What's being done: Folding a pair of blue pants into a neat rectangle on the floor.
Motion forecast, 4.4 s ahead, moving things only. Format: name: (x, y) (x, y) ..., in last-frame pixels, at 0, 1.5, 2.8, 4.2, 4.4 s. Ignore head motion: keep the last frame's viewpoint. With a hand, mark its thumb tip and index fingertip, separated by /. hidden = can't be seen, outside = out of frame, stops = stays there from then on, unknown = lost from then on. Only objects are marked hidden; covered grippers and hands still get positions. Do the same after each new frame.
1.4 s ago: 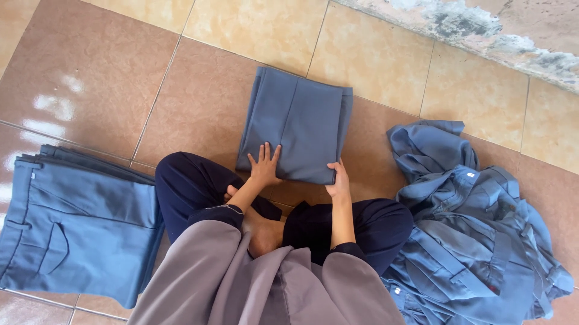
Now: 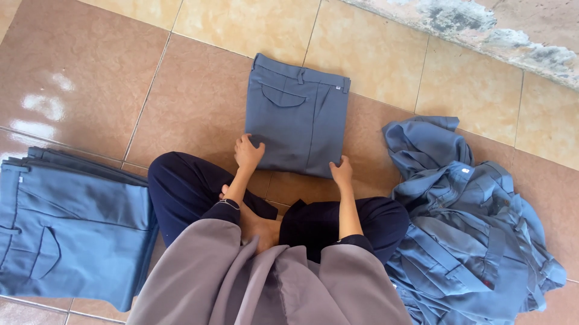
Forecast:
right hand: (331, 163)/(342, 157) (337, 162)/(335, 163) (298, 165)/(310, 146) (293, 165)/(298, 150) (327, 157)/(341, 150)

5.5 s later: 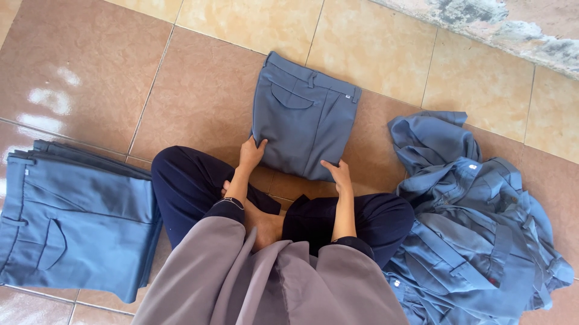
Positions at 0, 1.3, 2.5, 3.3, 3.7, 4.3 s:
folded blue pants: (304, 117) (302, 121) (300, 136) (288, 138) (259, 137) (150, 194)
left hand: (266, 140)/(258, 141) (249, 137)/(244, 138) (263, 138)/(260, 139) (244, 121)/(243, 134) (193, 124)/(197, 143) (55, 230)/(72, 241)
right hand: (320, 161)/(331, 156) (338, 158)/(341, 159) (330, 150)/(336, 154) (328, 140)/(336, 143) (312, 126)/(325, 125) (208, 149)/(212, 133)

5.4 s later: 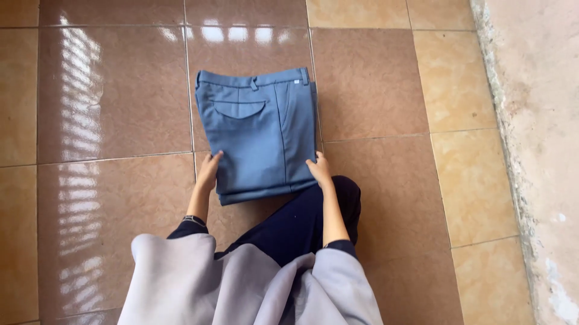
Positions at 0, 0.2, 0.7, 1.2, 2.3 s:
left hand: (222, 148)/(214, 149) (225, 150)/(217, 150) (218, 139)/(218, 140) (216, 96)/(211, 97) (278, 140)/(260, 106)
right hand: (305, 161)/(316, 152) (306, 159)/(318, 147) (306, 161)/(319, 150) (308, 160)/(320, 144) (298, 147)/(309, 129)

